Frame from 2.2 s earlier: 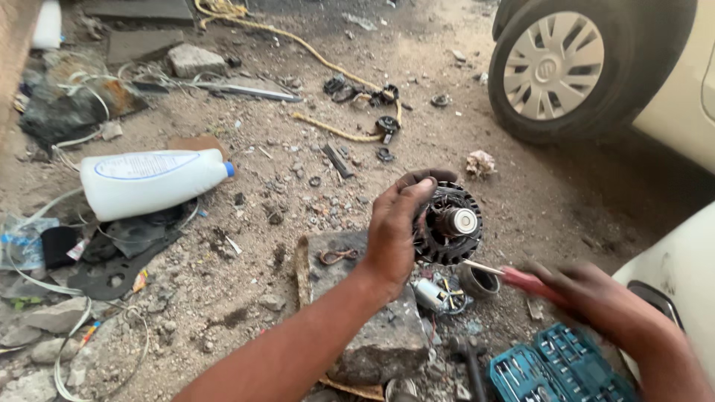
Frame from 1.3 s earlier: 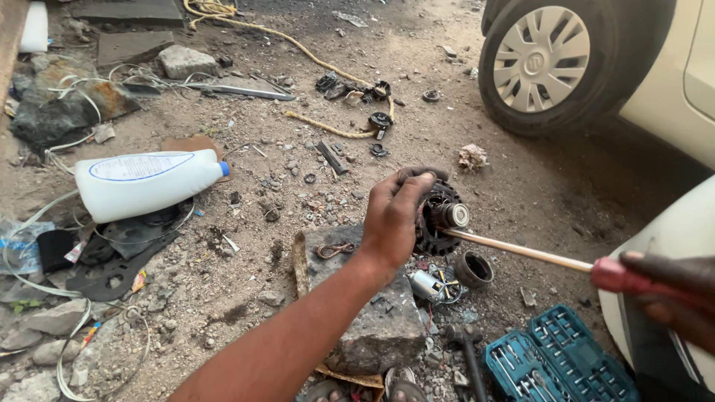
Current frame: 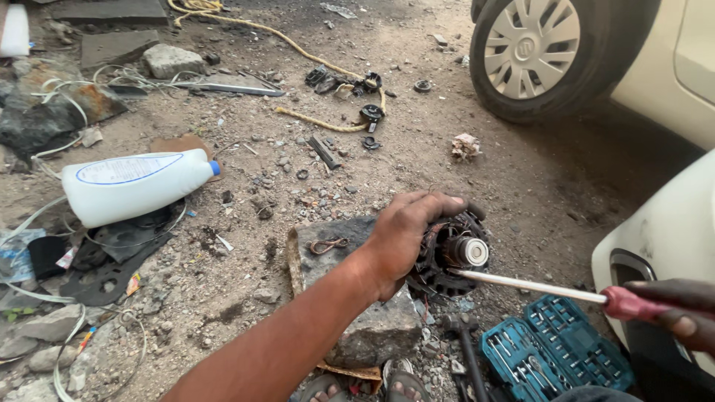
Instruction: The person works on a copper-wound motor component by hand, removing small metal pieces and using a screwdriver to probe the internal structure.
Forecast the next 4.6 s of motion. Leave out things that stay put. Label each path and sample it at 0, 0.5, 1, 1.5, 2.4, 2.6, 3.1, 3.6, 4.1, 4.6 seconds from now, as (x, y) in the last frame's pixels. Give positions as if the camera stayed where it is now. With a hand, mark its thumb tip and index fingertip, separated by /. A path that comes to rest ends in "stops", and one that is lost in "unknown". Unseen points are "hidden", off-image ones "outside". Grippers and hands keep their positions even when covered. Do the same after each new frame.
round copper-wound motor armature: (449, 252) (457, 253) (452, 243) (463, 253) (465, 250) (477, 268) (473, 263) (469, 256) (477, 260) (470, 256)
long red-handled screwdriver: (592, 297) (584, 322) (546, 312) (601, 352) (594, 357) (622, 354) (611, 365) (589, 366) (607, 372) (602, 361)
left hand: (453, 202)/(471, 219) (457, 201)/(472, 218) (429, 199)/(464, 214) (462, 210)/(481, 216) (450, 210)/(466, 226) (458, 219)/(476, 241) (466, 218)/(481, 228) (461, 216)/(473, 221) (470, 218)/(480, 229) (459, 209)/(475, 226)
right hand: (598, 320)/(610, 293) (594, 350)/(604, 310) (567, 325)/(559, 343) (628, 347)/(646, 340) (637, 370)/(629, 337) (644, 368)/(634, 334) (643, 390)/(657, 348) outside/(638, 367) outside/(650, 377) outside/(645, 359)

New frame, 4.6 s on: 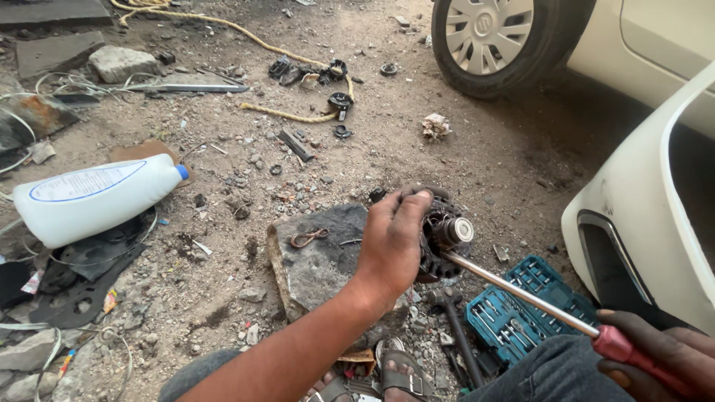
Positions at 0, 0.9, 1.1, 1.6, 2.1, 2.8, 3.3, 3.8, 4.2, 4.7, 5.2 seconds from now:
round copper-wound motor armature: (439, 236) (465, 255) (409, 221) (442, 223) (425, 220) (422, 215) (409, 205) (397, 214) (400, 225) (393, 225) (338, 179)
long red-handled screwdriver: (572, 322) (578, 271) (579, 260) (381, 354) (376, 369) stops
left hand: (424, 190)/(442, 206) (434, 217)/(454, 229) (378, 183)/(398, 182) (410, 186)/(434, 183) (393, 185)/(413, 186) (391, 183)/(407, 181) (369, 182)/(398, 177) (372, 177)/(393, 175) (377, 189)/(400, 177) (372, 192)/(396, 181) (309, 155)/(334, 150)
right hand: (603, 362)/(611, 314) (548, 345)/(542, 330) (546, 318)/(539, 306) (392, 358)/(395, 355) (457, 273)/(457, 271) (447, 255)/(442, 231) (455, 251)/(457, 240) (464, 225)/(451, 214) (457, 242)/(440, 235) (465, 257)/(455, 251) (448, 262)/(438, 258)

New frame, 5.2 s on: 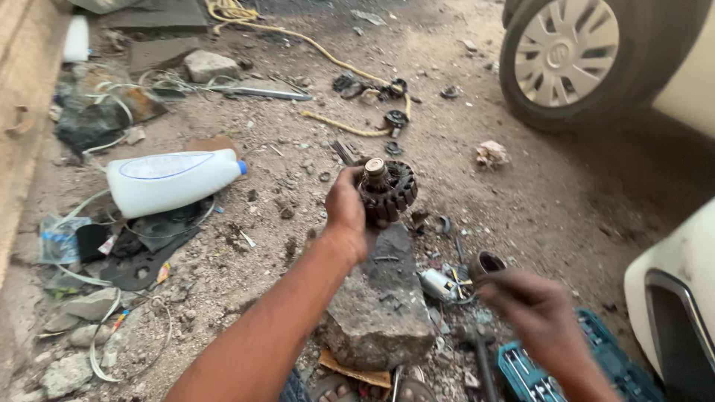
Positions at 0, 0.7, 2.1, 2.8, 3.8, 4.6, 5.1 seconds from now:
round copper-wound motor armature: (385, 191) (363, 167) (415, 220) (386, 189) (400, 220) (430, 232) (435, 227)
left hand: (361, 166)/(386, 163) (329, 151)/(333, 142) (394, 187)/(418, 181) (355, 175)/(368, 163) (385, 184)/(413, 173) (418, 217)/(429, 197) (427, 217)/(435, 188)
right hand: (487, 290)/(477, 284) (532, 328)/(523, 328) (522, 205)/(518, 204) (462, 334)/(478, 338) (521, 273)/(514, 261) (493, 249)/(482, 255) (521, 290)/(520, 298)

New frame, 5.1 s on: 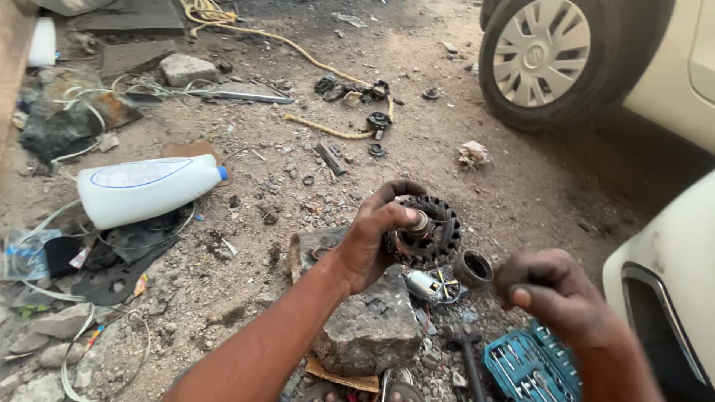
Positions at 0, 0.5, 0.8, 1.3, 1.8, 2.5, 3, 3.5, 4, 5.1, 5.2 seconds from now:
round copper-wound motor armature: (425, 231) (409, 215) (408, 232) (377, 196) (345, 168) (417, 245) (420, 245) (396, 216) (384, 204) (378, 204) (373, 199)
left hand: (416, 222)/(423, 192) (398, 205)/(417, 181) (404, 233)/(424, 197) (371, 187)/(378, 161) (333, 163)/(339, 141) (421, 252)/(435, 215) (416, 259)/(440, 216) (402, 207)/(402, 189) (378, 183)/(383, 181) (372, 176)/(375, 182) (362, 171)/(364, 177)
right hand: (511, 293)/(509, 300) (522, 285)/(519, 296) (619, 231)/(608, 237) (563, 303)/(555, 304) (570, 289)/(562, 289) (471, 244)/(460, 246) (469, 255)/(465, 251) (459, 300)/(459, 304) (477, 278)/(473, 275) (571, 348)/(561, 341) (558, 352)/(554, 344)

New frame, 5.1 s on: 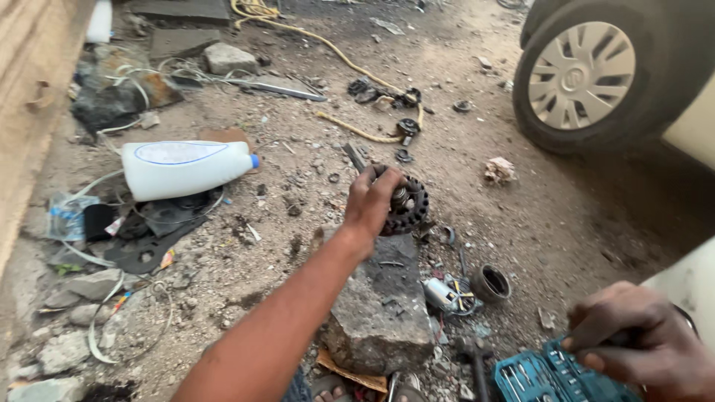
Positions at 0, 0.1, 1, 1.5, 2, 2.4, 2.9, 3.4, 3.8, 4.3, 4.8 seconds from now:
round copper-wound motor armature: (401, 202) (397, 197) (435, 241) (424, 229) (412, 223) (405, 207) (420, 216) (418, 215) (429, 233) (426, 235) (400, 207)
left hand: (398, 174)/(399, 180) (389, 169)/(389, 174) (440, 228)/(451, 218) (434, 212)/(430, 205) (420, 198)/(422, 196) (405, 180)/(404, 182) (425, 197)/(418, 186) (414, 189)/(413, 187) (431, 207)/(433, 207) (432, 215)/(431, 208) (392, 179)/(399, 183)
right hand: (588, 360)/(577, 352) (572, 364)/(568, 356) (463, 279)/(464, 252) (481, 292)/(476, 290) (582, 239)/(574, 234) (526, 356)/(518, 356) (446, 270)/(437, 253) (458, 278)/(449, 272) (532, 247)/(524, 241) (564, 254)/(555, 254) (537, 345)/(526, 337)

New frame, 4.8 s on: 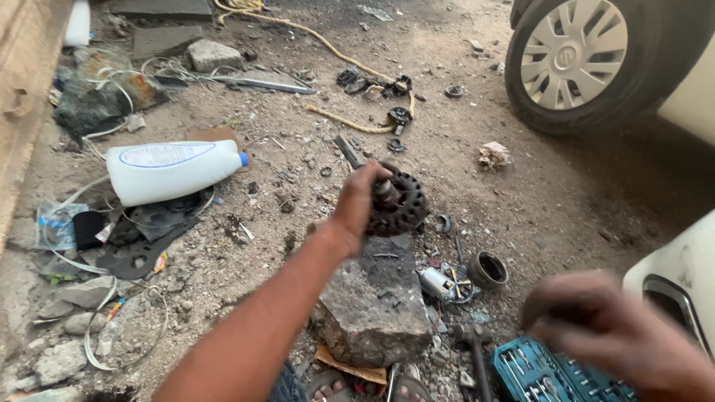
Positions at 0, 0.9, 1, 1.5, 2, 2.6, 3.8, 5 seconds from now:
round copper-wound motor armature: (395, 203) (380, 191) (376, 188) (429, 211) (426, 216) (411, 205) (379, 181) (433, 230)
left hand: (386, 175)/(394, 179) (382, 161)/(374, 166) (381, 160)/(369, 160) (444, 201)/(425, 174) (424, 198)/(436, 186) (404, 180)/(411, 180) (368, 157)/(373, 163) (425, 204)/(438, 198)
right hand: (538, 341)/(526, 333) (596, 316)/(588, 309) (597, 303)/(591, 296) (463, 267)/(461, 240) (498, 242)/(488, 242) (511, 350)/(498, 347) (575, 321)/(571, 323) (491, 349)/(486, 360)

